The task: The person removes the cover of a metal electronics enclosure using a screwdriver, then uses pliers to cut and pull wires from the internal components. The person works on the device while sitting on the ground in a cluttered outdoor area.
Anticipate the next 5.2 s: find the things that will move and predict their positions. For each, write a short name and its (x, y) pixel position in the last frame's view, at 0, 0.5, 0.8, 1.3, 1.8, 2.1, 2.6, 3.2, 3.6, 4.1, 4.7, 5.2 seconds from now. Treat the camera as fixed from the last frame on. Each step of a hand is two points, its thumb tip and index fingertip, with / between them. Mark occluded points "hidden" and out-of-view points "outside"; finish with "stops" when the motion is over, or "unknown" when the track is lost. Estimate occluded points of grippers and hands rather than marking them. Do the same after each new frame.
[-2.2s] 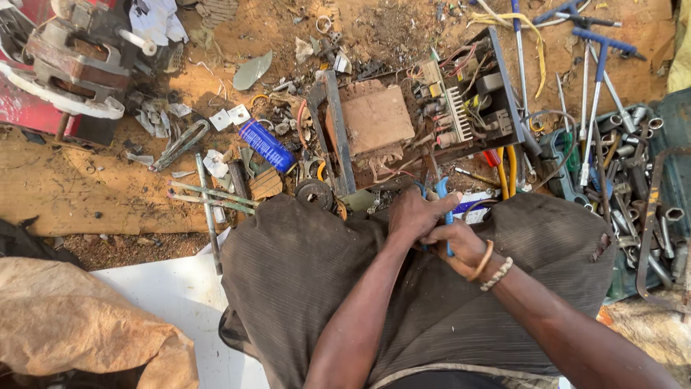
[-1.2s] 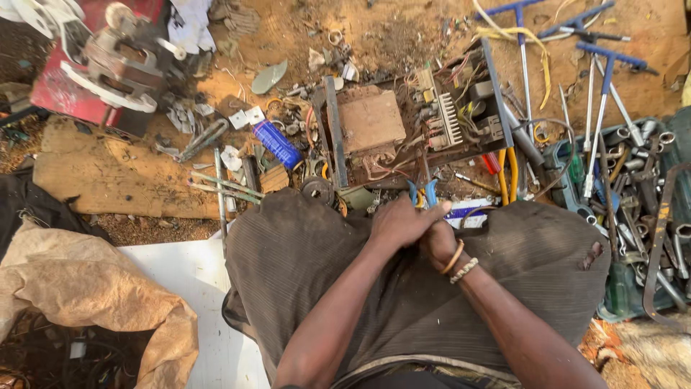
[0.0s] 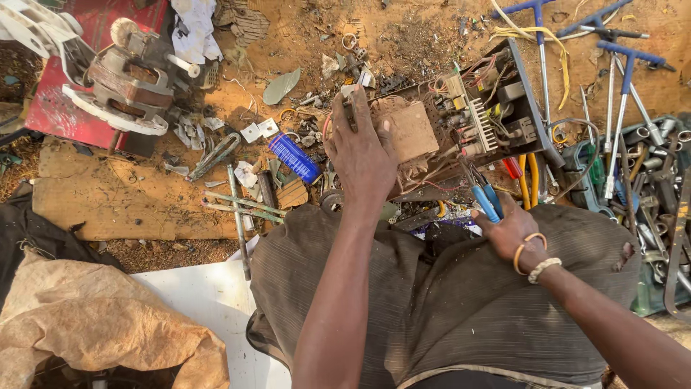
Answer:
blue-handled cutting pliers: (479, 190) (485, 191) (480, 197) (434, 210) (448, 210) (456, 210) (447, 210) (464, 200) (466, 197) (466, 197) (460, 187) (464, 191)
left hand: (385, 123)/(354, 89) (389, 125)/(359, 89) (386, 126)/(362, 87) (384, 127)/(359, 88) (385, 132)/(356, 91) (381, 132)/(353, 93) (388, 134)/(357, 97) (387, 130)/(357, 93) (382, 118)/(354, 82) (401, 163)/(388, 142) (494, 218)/(435, 190) (462, 205)/(441, 202)
right hand: (476, 213)/(502, 192) (480, 202)/(498, 192) (472, 219)/(488, 216) (413, 228)/(412, 232) (452, 220)/(428, 223) (450, 230)/(443, 234) (426, 238)/(442, 224) (464, 206)/(457, 209) (626, 252)/(681, 201) (632, 300)/outside (582, 286)/(659, 218) (484, 222)/(461, 219)

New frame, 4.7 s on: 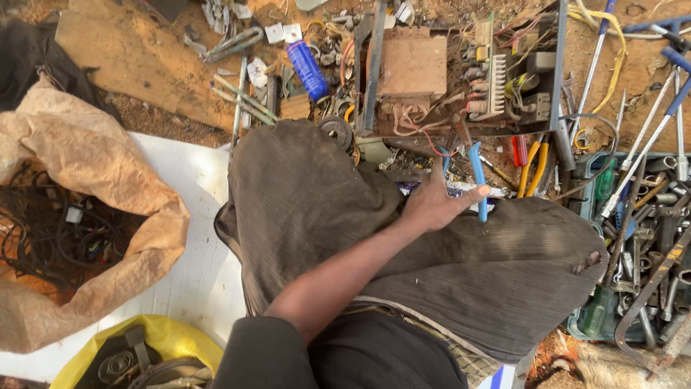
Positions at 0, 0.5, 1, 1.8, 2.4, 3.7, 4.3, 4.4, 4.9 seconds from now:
blue-handled cutting pliers: (463, 155) (466, 162) (466, 170) (472, 188) (470, 185) (473, 157) (460, 161) (462, 159) (473, 233)
open metal electronics enclosure: (457, 70) (457, 70) (457, 70) (457, 70) (457, 70) (457, 74) (456, 89) stops
left hand: (485, 193)/(440, 154) (459, 173)/(441, 170) (494, 195)/(465, 186) (494, 212)/(462, 201) (491, 213)/(471, 196) (405, 58)/(385, 9) (449, 55)/(439, 55) (450, 59)/(448, 41) (440, 63)/(446, 36)
right hand: (533, 252)/(633, 198) (474, 196)/(454, 190) (448, 230)/(447, 210) (468, 233)/(466, 226) (464, 225)/(459, 222) (462, 195)/(481, 175) (446, 178)/(481, 170) (438, 173)/(478, 159) (470, 273)/(449, 233)

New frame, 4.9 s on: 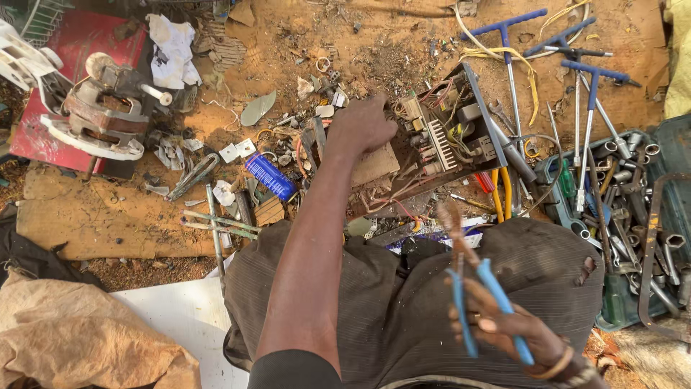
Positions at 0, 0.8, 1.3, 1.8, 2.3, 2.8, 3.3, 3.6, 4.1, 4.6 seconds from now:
blue-handled cutting pliers: (471, 274) (498, 150) (480, 143) (493, 163) (531, 90) (524, 82) (523, 91) (513, 88) (530, 67) (499, 68)
left hand: (381, 129)/(377, 102) (398, 123)/(384, 114) (400, 121)/(387, 108) (442, 114)/(437, 103) (439, 97)/(433, 103) (442, 113)/(439, 107) (439, 106)/(438, 103) (441, 107)/(438, 109) (428, 109)/(419, 109) (434, 108)/(424, 98)
right hand: (484, 319)/(448, 277) (503, 173)/(502, 184) (489, 160)/(474, 169) (499, 185)/(484, 194) (581, 115)/(587, 52) (576, 87)/(591, 44) (578, 94)/(579, 64) (572, 97)/(576, 59) (578, 81)/(574, 40) (570, 60)/(535, 11)

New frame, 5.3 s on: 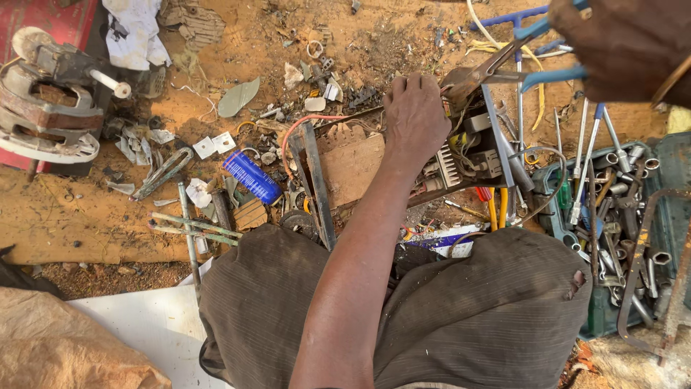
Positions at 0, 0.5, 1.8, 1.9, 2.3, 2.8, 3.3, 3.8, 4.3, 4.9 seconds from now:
blue-handled cutting pliers: (516, 61) (509, 54) (502, 60) (513, 45) (559, 86) (513, 89) (513, 96) (512, 91) (556, 174) (540, 101)
left hand: (434, 114)/(430, 89) (428, 111)/(427, 95) (440, 97)/(432, 89) (446, 102)/(429, 91) (423, 119)/(422, 111) (428, 115)/(430, 106) (436, 115)/(436, 113) (427, 111)/(424, 103) (448, 122)/(436, 123) (449, 112)/(449, 111)
right hand: (586, 59)/(571, 5) (574, 45)/(549, 9) (565, 43)/(553, 10) (576, 49)/(573, 13) (618, 115)/(609, 45) (567, 92)/(549, 26) (551, 101)/(548, 36) (564, 85)/(557, 46) (573, 216)/(608, 157) (597, 120)/(595, 52)

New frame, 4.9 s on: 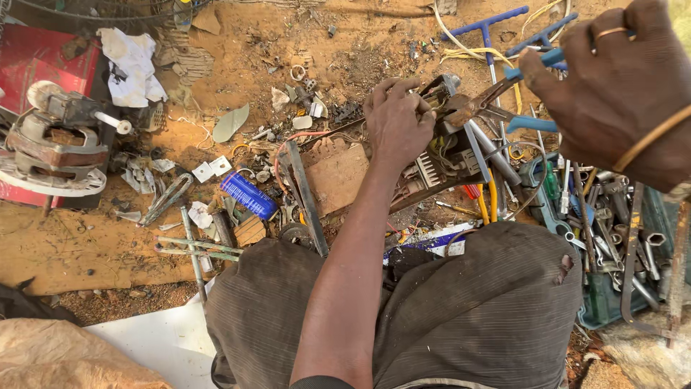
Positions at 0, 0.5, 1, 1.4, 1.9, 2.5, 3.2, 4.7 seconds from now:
blue-handled cutting pliers: (505, 100) (500, 96) (501, 87) (501, 84) (510, 231) (469, 208) (485, 202) (443, 241)
left hand: (427, 118)/(428, 117) (433, 110)/(434, 109) (430, 111)/(431, 110) (421, 100)/(421, 99) (443, 164)/(420, 167) (432, 155)/(428, 150) (431, 150)/(434, 156) (421, 156)/(415, 156)
right hand: (559, 112)/(547, 51) (543, 101)/(548, 55) (560, 73)/(540, 32) (553, 85)/(540, 40) (517, 280)/(483, 250) (475, 225)/(459, 234) (491, 222)/(490, 232) (447, 268)/(426, 267)

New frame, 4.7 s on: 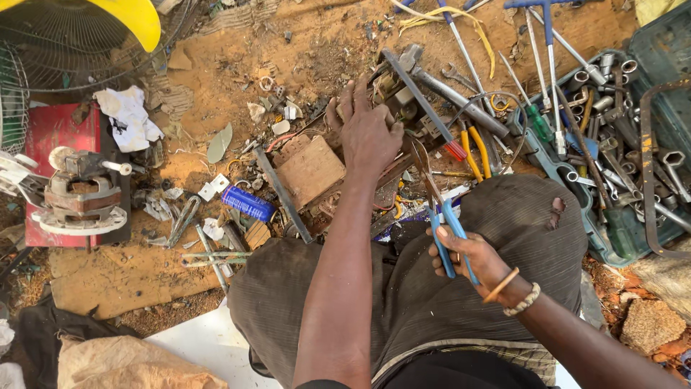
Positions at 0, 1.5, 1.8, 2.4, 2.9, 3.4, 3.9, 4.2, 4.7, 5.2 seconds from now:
blue-handled cutting pliers: (439, 207) (439, 225) (429, 213) (423, 215) (472, 200) (456, 232) (438, 221) (434, 215) (436, 218) (427, 209)
left hand: (397, 130)/(390, 132) (395, 133)/(406, 125) (391, 134)/(389, 133) (389, 139)/(387, 139) (394, 143)/(393, 143) (399, 146)/(400, 141) (395, 149)/(393, 150) (394, 150)/(396, 141) (387, 153)/(402, 146) (388, 158)/(397, 152)
right hand: (444, 233)/(430, 236) (434, 250)/(425, 245) (425, 233)/(416, 231) (416, 235)/(412, 233) (475, 232)/(480, 222) (463, 255)/(442, 258) (442, 243)/(428, 254) (433, 240)/(426, 250) (436, 242)/(425, 248) (424, 232)/(418, 243)

